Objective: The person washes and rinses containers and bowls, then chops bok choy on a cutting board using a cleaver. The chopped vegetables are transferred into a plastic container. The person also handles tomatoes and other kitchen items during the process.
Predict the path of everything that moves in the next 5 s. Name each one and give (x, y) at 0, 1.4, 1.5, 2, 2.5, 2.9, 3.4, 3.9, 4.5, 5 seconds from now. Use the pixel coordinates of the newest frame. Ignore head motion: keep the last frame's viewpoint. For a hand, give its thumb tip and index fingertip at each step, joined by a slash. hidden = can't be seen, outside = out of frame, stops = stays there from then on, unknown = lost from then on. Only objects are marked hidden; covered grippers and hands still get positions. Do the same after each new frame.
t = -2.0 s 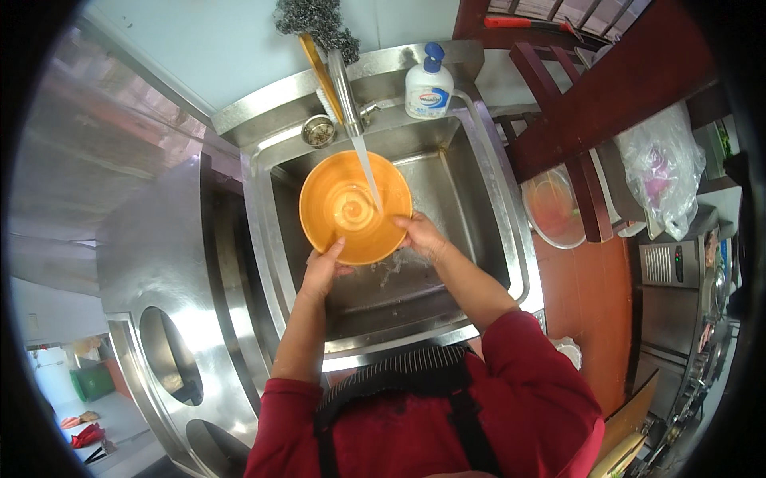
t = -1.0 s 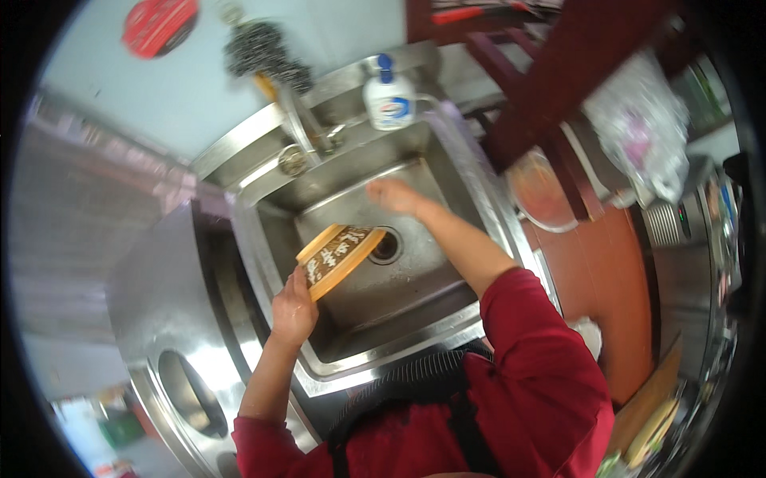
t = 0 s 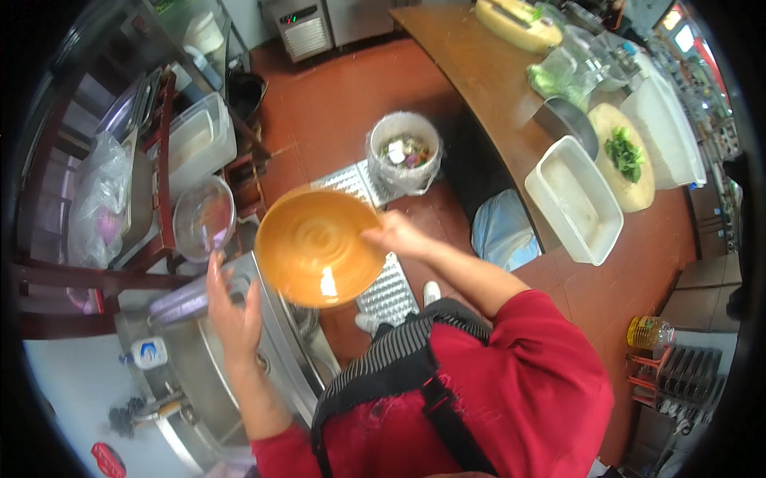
orange bowl: (321, 246) (580, 311) (584, 308) (614, 314) (638, 306) (655, 300) (665, 256) (655, 167) (634, 126) hidden
white rectangular plastic tub: (573, 200) (603, 202) (585, 197) (603, 161) (706, 221) (702, 225) (669, 185) (652, 177) (638, 175) (636, 178)
left hand: (252, 284)/(217, 257) (554, 205)/(541, 220) (540, 201)/(528, 212) (567, 185)/(556, 179) (680, 219)/(675, 208) (675, 226)/(672, 226) (651, 196)/(645, 195) (652, 191)/(645, 193) (638, 202)/(634, 208) (639, 207)/(639, 213)
right hand: (366, 236)/(362, 233) (575, 328)/(572, 326) (578, 324)/(575, 323) (607, 325)/(604, 324) (633, 314)/(631, 312) (652, 298)/(649, 297) (665, 262)/(662, 263) (658, 177)/(655, 177) (637, 122)/(633, 121) (622, 116)/(618, 116)

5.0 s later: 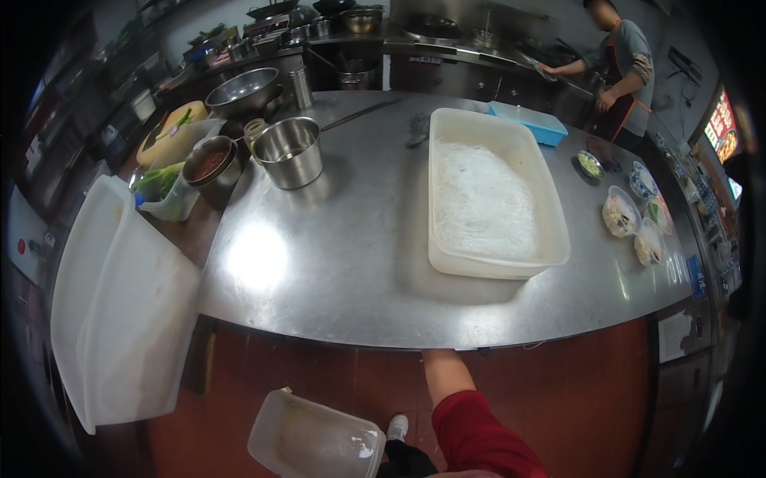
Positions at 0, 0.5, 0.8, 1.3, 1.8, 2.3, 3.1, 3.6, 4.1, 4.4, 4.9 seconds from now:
white rectangular plastic tub: (317, 437) (309, 438) (314, 437) (327, 418) (312, 426) (225, 458) (110, 438) (49, 330) (37, 314) (40, 321) (52, 315)
left hand: (307, 477)/outside (305, 477)/outside (306, 474)/(308, 468) (309, 452)/(314, 447) (296, 453)/(304, 449) outside (127, 456)/(137, 457) (144, 468)/(149, 471) (124, 455)/(127, 457) (86, 411)/(89, 411) (56, 329)/(66, 332)
right hand: (431, 304)/(428, 301) (428, 305)/(425, 302) (430, 298)/(427, 296) (405, 410)/(402, 402) (391, 444)/(402, 425) (297, 471)/(302, 454) (132, 454)/(125, 446) (49, 296)/(57, 301) (43, 283)/(49, 284) (44, 288)/(50, 293) (58, 337)/(56, 329)

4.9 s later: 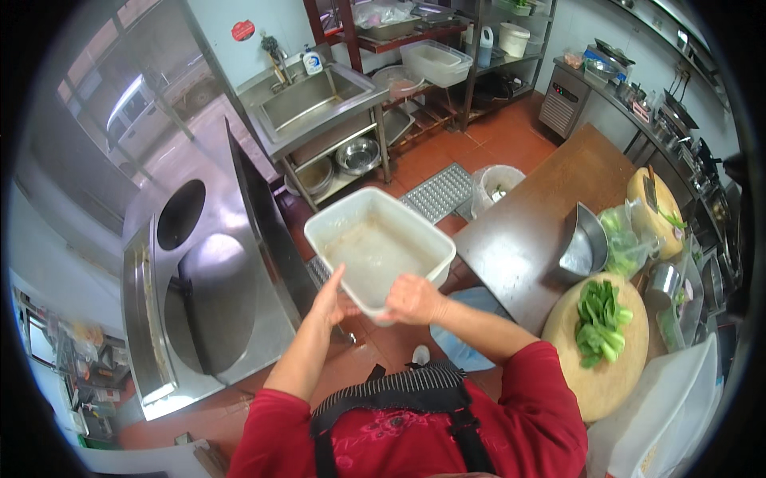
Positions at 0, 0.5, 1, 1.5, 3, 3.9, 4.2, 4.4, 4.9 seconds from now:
white rectangular plastic tub: (379, 250) (365, 152) (438, 87) (448, 39) (428, 56) stops
clear round plastic basin: (396, 81) (396, 81) (396, 81) (396, 81) (415, 70) (304, 78) (292, 82) (296, 103) (298, 100)
left hand: (342, 264)/(356, 275) (360, 190)/(350, 192) (399, 115)/(386, 107) (378, 107)/(365, 99) (354, 106)/(342, 100) (296, 121)/(275, 120) (289, 121)/(281, 120) (288, 135)/(287, 139) (299, 129)/(305, 132)
right hand: (382, 315)/(399, 304) (412, 195)/(423, 200) (472, 139)/(471, 144) (467, 61)/(471, 68) (451, 90)/(450, 96) (340, 70)/(324, 63) (314, 80)/(303, 76) (293, 73)/(290, 72) (320, 97)/(321, 93)

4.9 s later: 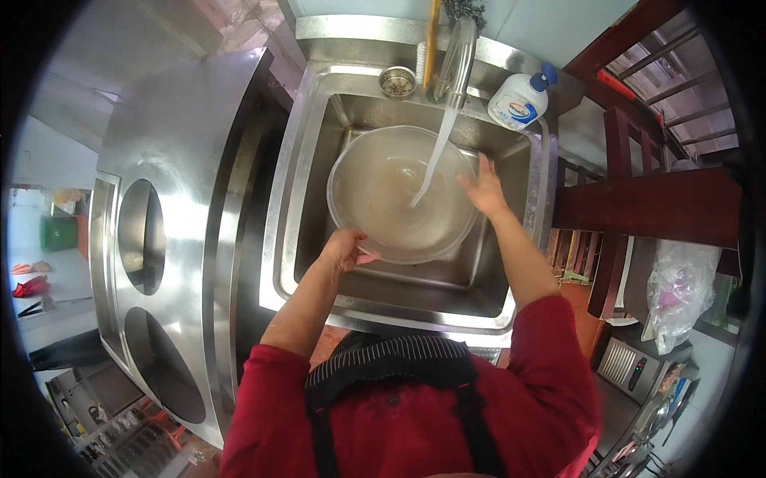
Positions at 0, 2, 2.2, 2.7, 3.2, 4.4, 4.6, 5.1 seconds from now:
clear round plastic basin: (402, 194) (419, 186) (412, 187) (421, 217) (436, 213) (455, 180) (446, 177) (451, 267)
left hand: (364, 232)/(372, 233) (315, 279)/(305, 266) (336, 255)/(327, 239) (414, 213)/(390, 177) (421, 207)/(396, 172) (433, 164)/(427, 145) (403, 150)/(398, 136) (351, 196)/(341, 182)
right hand: (464, 172)/(477, 157) (484, 173)/(477, 150) (479, 176)/(472, 154) (491, 192)/(485, 172) (495, 193)/(492, 178) (503, 178)/(503, 169) (504, 179)/(506, 170) (522, 249)/(538, 241)

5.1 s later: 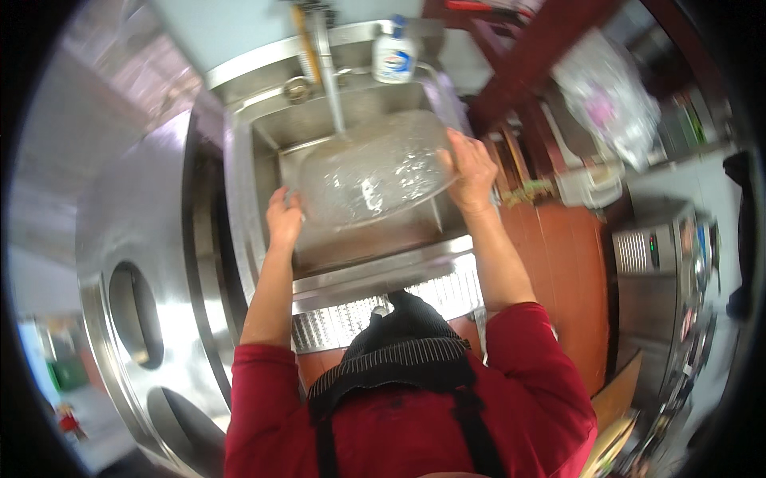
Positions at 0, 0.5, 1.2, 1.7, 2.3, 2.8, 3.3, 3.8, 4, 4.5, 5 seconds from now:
clear round plastic basin: (375, 170) (558, 268) (511, 166) (516, 172) (516, 172) (516, 172) (516, 172) (516, 172) hidden hidden hidden
left hand: (296, 194)/(285, 189) (328, 224)/(314, 214) (363, 260)/(350, 250) (342, 91)/(351, 93) (340, 68)/(346, 65) (317, 113)/(314, 120) (499, 230)/(505, 215) (561, 389)/(573, 377) (552, 417)/(562, 409) outside outside
right hand: (445, 151)/(449, 133) (588, 308)/(594, 298) (513, 201)/(498, 204) (524, 297)/(520, 300) (483, 344)/(490, 341) (481, 369)/(473, 370) (498, 443)/(482, 443) outside outside (333, 472)/(327, 468) outside

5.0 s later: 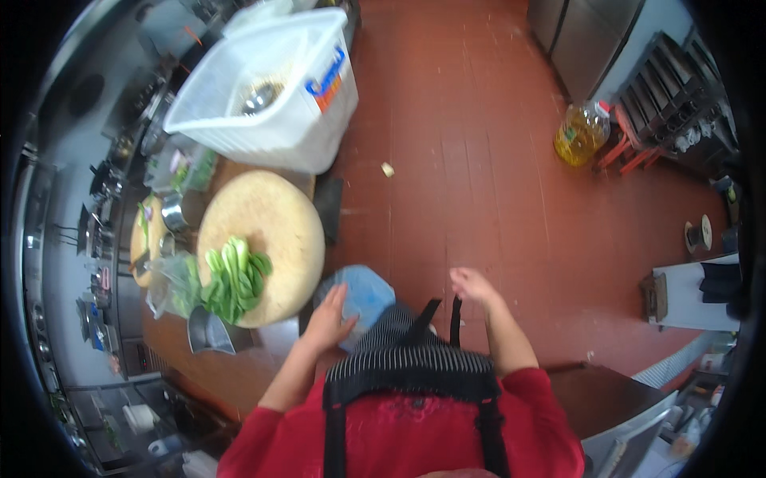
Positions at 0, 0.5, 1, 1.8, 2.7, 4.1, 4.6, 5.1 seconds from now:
left hand: (354, 318)/(342, 287) (409, 172)/(392, 156) (419, 92)/(403, 93) (426, 6)/(415, 7) outside outside outside outside
right hand: (450, 274)/(448, 276) (530, 182)/(533, 188) (555, 146)/(553, 153) (531, 46)/(532, 50) outside outside outside outside

